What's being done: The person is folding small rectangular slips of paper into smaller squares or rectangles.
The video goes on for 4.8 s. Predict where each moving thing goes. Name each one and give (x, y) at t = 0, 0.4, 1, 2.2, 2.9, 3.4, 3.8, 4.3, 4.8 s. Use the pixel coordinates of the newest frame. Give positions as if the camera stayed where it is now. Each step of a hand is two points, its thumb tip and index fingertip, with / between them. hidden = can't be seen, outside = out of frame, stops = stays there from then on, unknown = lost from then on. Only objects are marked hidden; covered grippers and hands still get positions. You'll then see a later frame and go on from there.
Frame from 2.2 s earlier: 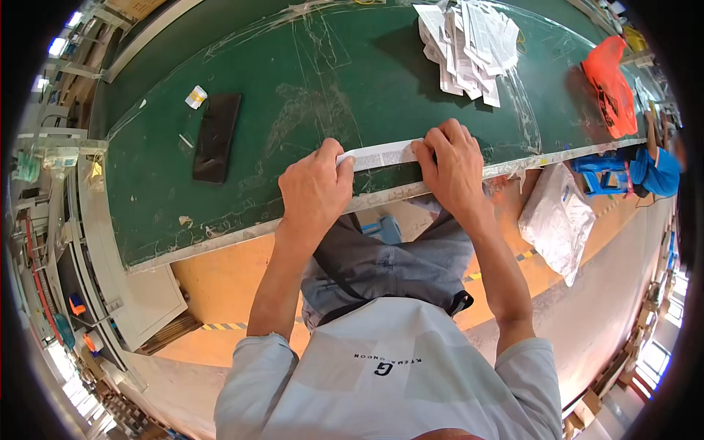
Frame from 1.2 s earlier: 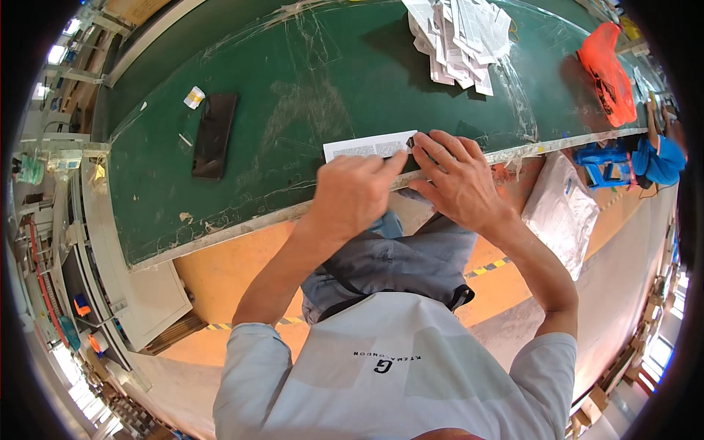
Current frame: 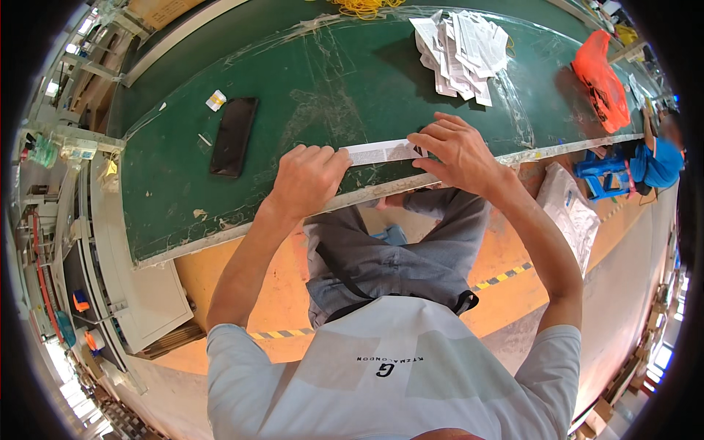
white printed paper slip: (380, 152) (380, 151) (376, 156) (405, 173) (406, 161) (401, 160) stops
left hand: (346, 168)/(343, 154) (347, 168)/(344, 155) (360, 161)/(358, 160) (381, 188)/(403, 174) (383, 196)/(398, 180) stops
right hand: (422, 156)/(416, 140) (419, 155)/(412, 140) (396, 154)/(395, 145) (429, 198)/(411, 183) (414, 171)/(426, 171) (412, 164)/(426, 166) (410, 163)/(425, 165) (407, 163)/(423, 165) (405, 160)/(423, 164)

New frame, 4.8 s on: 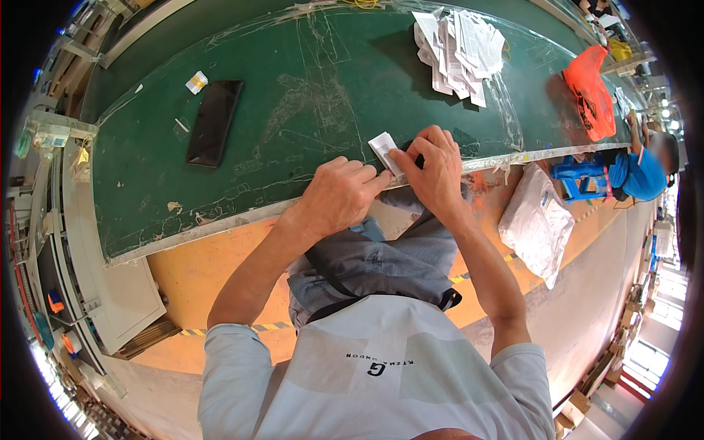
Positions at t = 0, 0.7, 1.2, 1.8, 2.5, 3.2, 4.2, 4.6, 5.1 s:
white printed paper slip: (386, 153) (387, 152) (391, 153) (389, 153) (385, 155) (370, 148) (368, 141) (367, 143) (372, 154)
left hand: (374, 189)/(388, 176) (365, 169)/(380, 148) (367, 171)/(379, 149) (364, 170)/(380, 151) (351, 170)/(376, 152) (346, 166)/(366, 152) (344, 161)/(360, 151) (343, 163)/(356, 154) (349, 173)/(368, 164)
right hand: (395, 154)/(412, 160) (397, 151)/(411, 156) (403, 194)/(403, 171) (402, 196)/(400, 175) (409, 201)/(412, 178) (373, 187)/(373, 175) (368, 181)/(366, 175) (365, 180)/(369, 176) (376, 200)/(375, 183)

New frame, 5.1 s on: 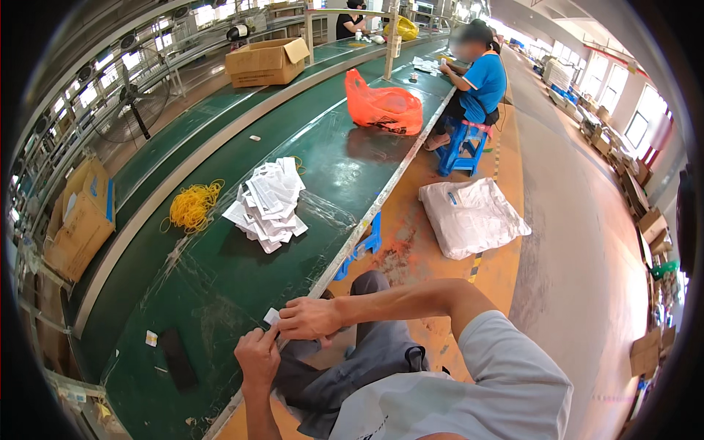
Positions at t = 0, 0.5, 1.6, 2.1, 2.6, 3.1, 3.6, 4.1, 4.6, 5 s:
left hand: (272, 340)/(276, 326) (275, 326)/(279, 315) (279, 324)/(275, 318) (276, 325)/(276, 318) (275, 326)/(276, 318) (279, 331)/(277, 318) (279, 332)/(276, 315) (281, 333)/(276, 320) (286, 327)/(280, 324) (281, 323)/(273, 320)
right hand: (300, 342)/(288, 334) (307, 320)/(293, 315) (297, 320)/(292, 313) (295, 317)/(291, 314) (287, 312)/(292, 304) (290, 311)/(290, 301) (312, 337)/(293, 332) (300, 316)/(284, 307) (295, 314)/(284, 307) (287, 310)/(282, 304)

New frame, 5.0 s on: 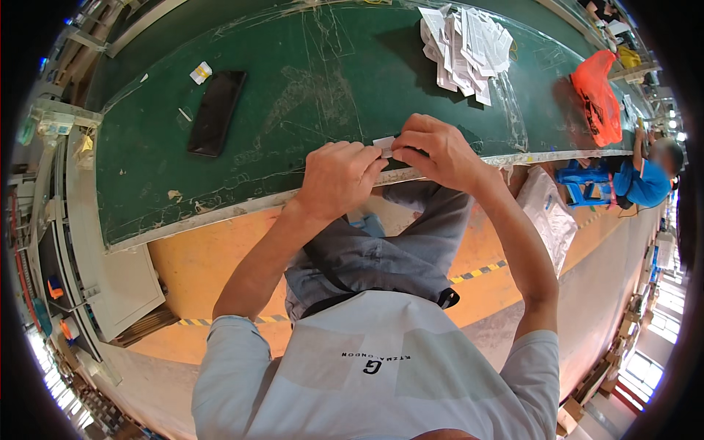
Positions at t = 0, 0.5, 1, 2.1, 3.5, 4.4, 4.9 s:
white printed paper slip: (384, 146) (386, 142) (383, 121) (368, 113) (386, 118) (405, 102) (384, 97)
bunch of small folded paper slips: hidden hidden (347, 126) (334, 128) hidden (355, 93) (348, 104)
left hand: (382, 163)/(377, 153) (381, 149)/(376, 143) (374, 119)/(371, 121) (372, 118)/(369, 123) (382, 116)/(375, 126) (350, 53)/(388, 70) (353, 70)/(375, 68)
right hand: (401, 155)/(402, 146) (394, 139)/(393, 132) (394, 125)/(390, 125) (382, 122)/(378, 122) (384, 130)/(385, 131) (418, 102)/(413, 102) (394, 100)/(389, 100)

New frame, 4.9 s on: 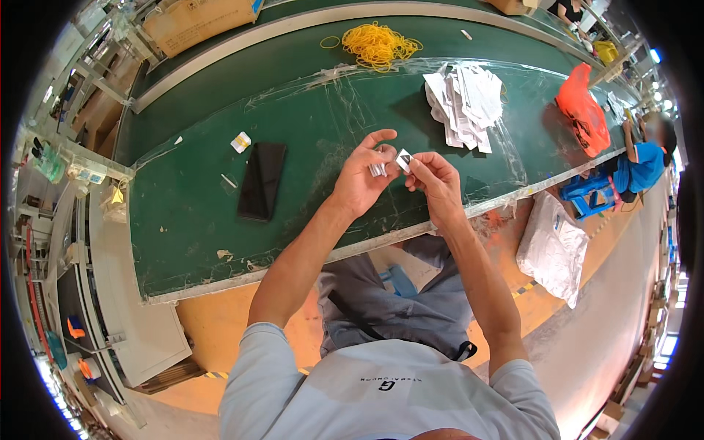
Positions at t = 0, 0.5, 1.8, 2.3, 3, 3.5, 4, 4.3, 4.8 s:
bunch of small folded paper slips: (377, 169) (374, 153) hidden hidden hidden hidden hidden hidden hidden
left hand: (379, 140)/(396, 136) (392, 146)/(397, 126) (367, 137)/(373, 142) (365, 136)/(374, 142) (376, 137)/(383, 141) (372, 137)/(381, 142) (371, 137)/(380, 142) (373, 134)/(382, 139) (367, 133)/(374, 136)

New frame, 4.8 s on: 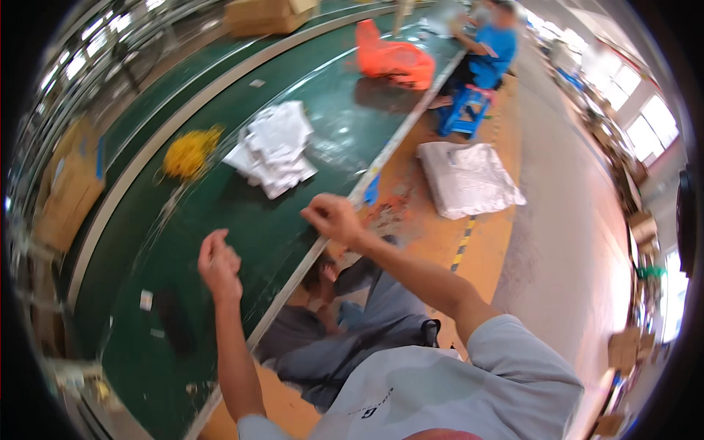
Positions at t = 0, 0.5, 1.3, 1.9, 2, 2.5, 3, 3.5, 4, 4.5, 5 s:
white printed paper slip: hidden hidden hidden hidden hidden (286, 125) (287, 127) (257, 201) (252, 227) (258, 238) (257, 229)
right hand: (307, 211)/(316, 211) (306, 153)/(311, 152) (254, 144)/(261, 134) (286, 147)/(295, 132) (289, 148)/(296, 134) (290, 144)/(298, 128) (297, 138)/(300, 127) (264, 207)/(267, 215) (259, 215)/(257, 228) (261, 225)/(259, 231) (267, 236)/(265, 234)

